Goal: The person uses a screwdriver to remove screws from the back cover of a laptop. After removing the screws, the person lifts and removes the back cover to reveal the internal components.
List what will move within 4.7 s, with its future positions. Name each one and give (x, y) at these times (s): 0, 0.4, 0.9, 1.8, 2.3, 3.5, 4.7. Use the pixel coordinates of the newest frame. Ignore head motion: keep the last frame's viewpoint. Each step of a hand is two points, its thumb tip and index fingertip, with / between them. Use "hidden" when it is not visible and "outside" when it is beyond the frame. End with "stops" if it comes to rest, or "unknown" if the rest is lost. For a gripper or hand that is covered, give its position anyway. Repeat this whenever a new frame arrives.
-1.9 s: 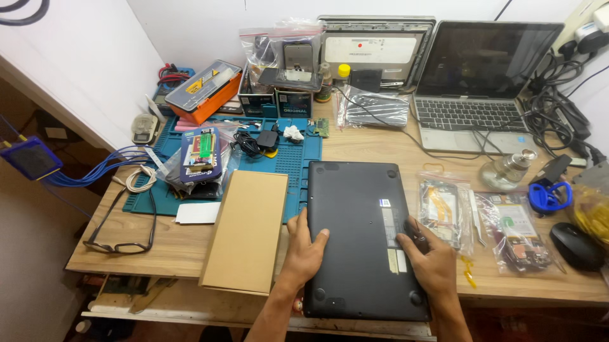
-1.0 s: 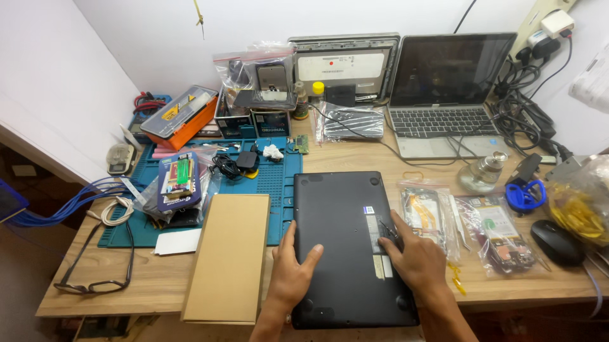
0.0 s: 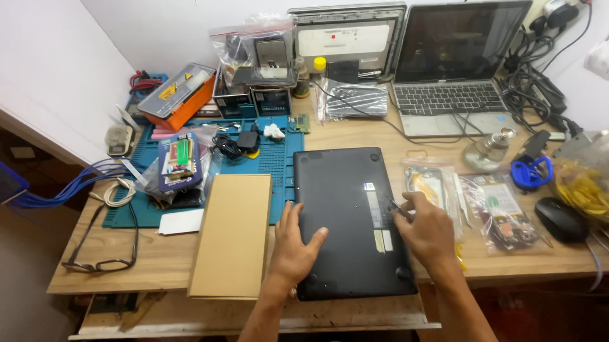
small precision screwdriver: (401, 210) (417, 189) (399, 205) (363, 198) (363, 197) (367, 195) (366, 201)
left hand: (324, 230)/(303, 204) (361, 303)/(359, 248) (362, 308)/(360, 250) (361, 306)/(359, 249) (362, 305)/(360, 249) (366, 296)/(356, 249) (358, 255)/(346, 228)
right hand: (394, 213)/(403, 198) (423, 202)/(419, 185) (402, 214)/(406, 205) (353, 202)/(369, 191) (368, 195)/(354, 187) (371, 200)/(354, 179) (371, 196)/(368, 188)

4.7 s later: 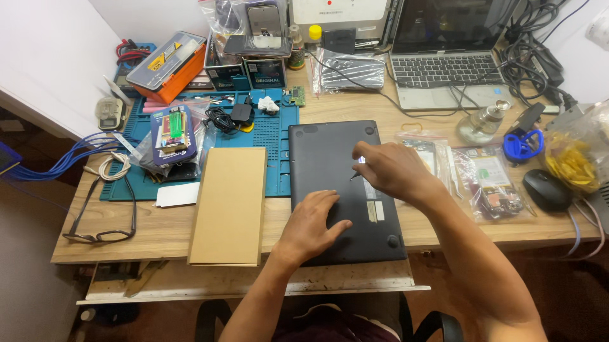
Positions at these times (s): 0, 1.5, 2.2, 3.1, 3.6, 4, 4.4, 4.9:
small precision screwdriver: (358, 172) (362, 171) (364, 171) (374, 170) (398, 174) (400, 174) (395, 171) (394, 170)
left hand: (349, 223)/(338, 198) (339, 201)/(331, 182) (338, 200)/(330, 182) (343, 189)/(349, 185) (348, 176)/(349, 180) (344, 176)/(346, 176) (318, 177)/(325, 169) (319, 180)/(325, 169)
right hand: (362, 167)/(360, 159) (368, 171)/(369, 169) (368, 172)/(369, 169) (380, 169)/(380, 164) (402, 174)/(403, 171) (401, 174)/(402, 173) (398, 171)/(394, 164) (395, 174)/(389, 155)

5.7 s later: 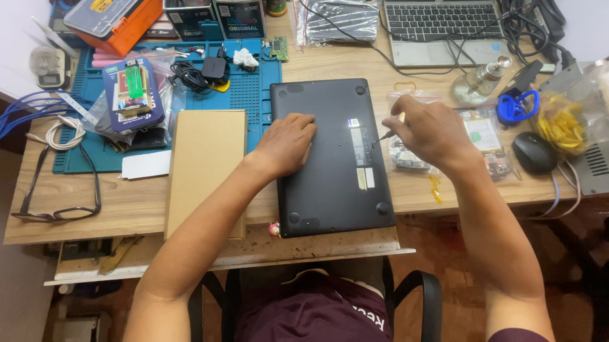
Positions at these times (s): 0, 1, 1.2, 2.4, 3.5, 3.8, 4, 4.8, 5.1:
small precision screwdriver: (391, 132) (393, 134) (393, 133) (402, 136) (418, 180) (421, 217) (420, 224) (408, 225) (410, 226)
left hand: (307, 143)/(312, 131) (307, 143)/(313, 130) (308, 143)/(313, 130) (357, 151)/(361, 138) (366, 151)/(379, 142) (366, 153)/(374, 147) (368, 146)/(376, 146) (381, 137)/(388, 139) (381, 137)/(384, 140)
right hand: (392, 124)/(398, 115) (392, 132)/(389, 112) (393, 131)/(390, 114) (402, 140)/(402, 133) (416, 182)/(417, 176) (427, 222)/(428, 217) (425, 229)/(428, 225) (416, 232)/(427, 233) (419, 234)/(429, 233)

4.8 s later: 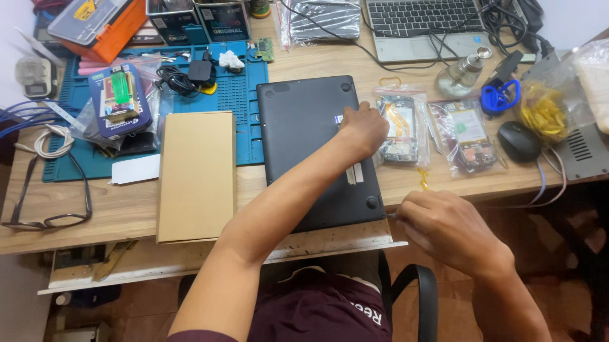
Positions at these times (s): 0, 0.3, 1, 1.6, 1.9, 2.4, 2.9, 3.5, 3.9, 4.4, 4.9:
small precision screwdriver: (395, 216) (396, 216) (396, 214) (397, 215) (393, 217) (392, 217) (393, 217) (391, 214) (395, 192) (345, 119) (338, 133)
left hand: (368, 132)/(375, 134) (368, 132)/(371, 134) (352, 129)/(357, 134) (364, 129)/(373, 129) (365, 134)/(373, 138) (365, 132)/(372, 136) (337, 113)/(339, 111) (238, 80)/(244, 86) (248, 82)/(248, 87) (248, 95)/(258, 80) (308, 156)/(312, 139)
right hand: (403, 222)/(413, 223) (405, 224)/(415, 222) (404, 219)/(419, 219) (405, 221)/(420, 222) (403, 225)/(415, 223) (401, 224)/(411, 222) (401, 224)/(411, 222) (400, 222)/(411, 222) (406, 196)/(408, 196) (349, 117)/(349, 114) (342, 130)/(342, 128)

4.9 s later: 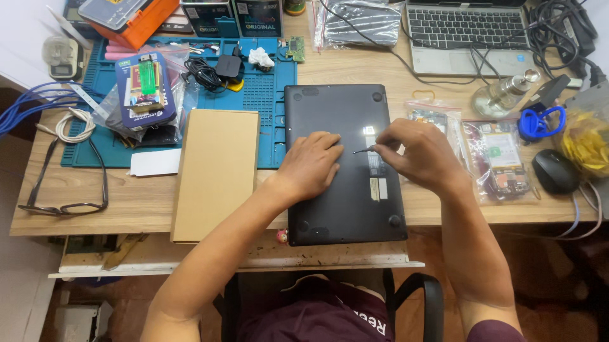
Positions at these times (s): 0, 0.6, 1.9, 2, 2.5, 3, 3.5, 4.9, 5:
small precision screwdriver: (372, 149) (374, 146) (330, 152) (316, 142) (292, 124) (273, 121) (281, 118) (280, 119) (284, 116)
left hand: (335, 167)/(341, 150) (348, 161)/(352, 147) (273, 105)/(272, 89) (270, 128)/(270, 121) (292, 166)/(280, 142) (293, 167)/(282, 143) (294, 166)/(288, 141) (280, 136)/(281, 127) (279, 135)/(281, 126)
right hand: (377, 146)/(378, 144) (380, 144)/(381, 143) (336, 152)/(334, 150) (322, 143)/(322, 141) (295, 121)/(296, 119) (278, 117)/(263, 111) (286, 118)/(275, 104) (285, 109)/(279, 101) (288, 117)/(276, 98)

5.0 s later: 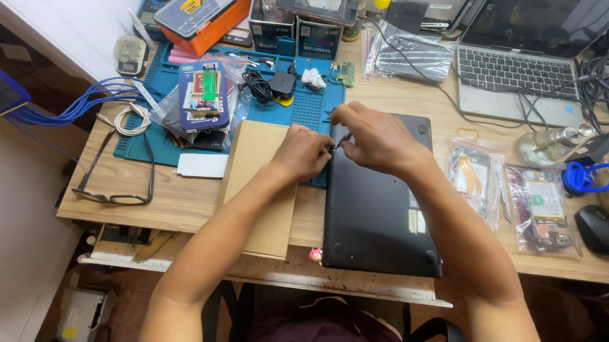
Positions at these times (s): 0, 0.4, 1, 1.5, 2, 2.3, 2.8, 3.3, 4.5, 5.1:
small precision screwdriver: (343, 141) (343, 142) (350, 141) (352, 186) (344, 209) hidden hidden hidden (338, 213) (337, 209)
left hand: (326, 155)/(329, 147) (327, 154)/(329, 147) (328, 153)/(332, 143) (334, 147)/(333, 143) (335, 147)/(329, 144) (321, 121)/(321, 114) (320, 111)/(325, 112) (334, 136)/(338, 125) (341, 155)/(341, 137) (329, 180)/(331, 183)
right hand: (347, 142)/(338, 122) (349, 145)/(338, 128) (355, 142)/(350, 129) (356, 185)/(356, 182) (353, 207)/(353, 208) (343, 206)/(335, 203) (340, 208)/(328, 201) (335, 206)/(324, 197) (343, 218)/(335, 200) (348, 209)/(342, 197)

